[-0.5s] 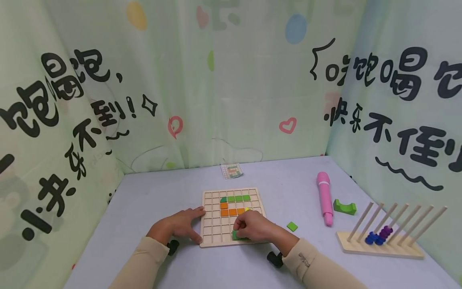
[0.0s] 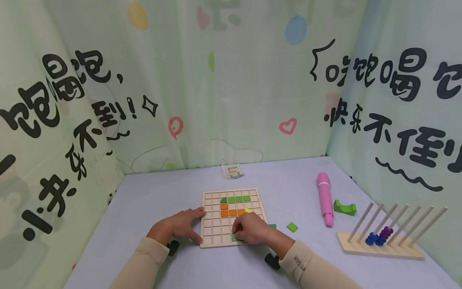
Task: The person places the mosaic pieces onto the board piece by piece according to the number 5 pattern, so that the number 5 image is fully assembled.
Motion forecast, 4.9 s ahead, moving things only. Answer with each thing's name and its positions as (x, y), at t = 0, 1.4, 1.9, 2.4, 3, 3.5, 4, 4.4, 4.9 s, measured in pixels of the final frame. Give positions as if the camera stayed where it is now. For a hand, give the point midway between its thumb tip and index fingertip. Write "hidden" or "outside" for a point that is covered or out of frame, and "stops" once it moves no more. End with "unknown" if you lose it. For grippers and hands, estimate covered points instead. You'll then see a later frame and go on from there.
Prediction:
dark green rounded-corner mosaic tile: (272, 227) (273, 228) (273, 230) (270, 226) (234, 232) (225, 236) stops
right hand: (242, 233) (278, 226) (281, 230) (276, 226) (242, 231) (232, 234) (233, 234) (239, 229) (264, 225)

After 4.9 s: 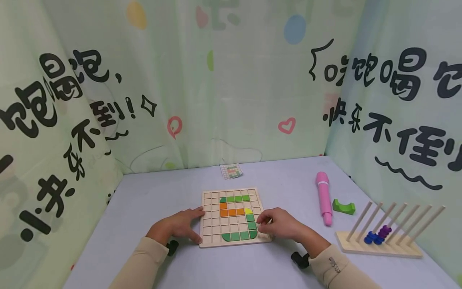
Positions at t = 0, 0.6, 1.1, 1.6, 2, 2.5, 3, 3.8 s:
light green square mosaic tile: (291, 226) (291, 225) (288, 225) (270, 221) (250, 226) (230, 227) (225, 228) (226, 229)
right hand: (264, 225) (294, 222) (295, 224) (277, 220) (258, 225) (238, 225) (232, 224) unknown

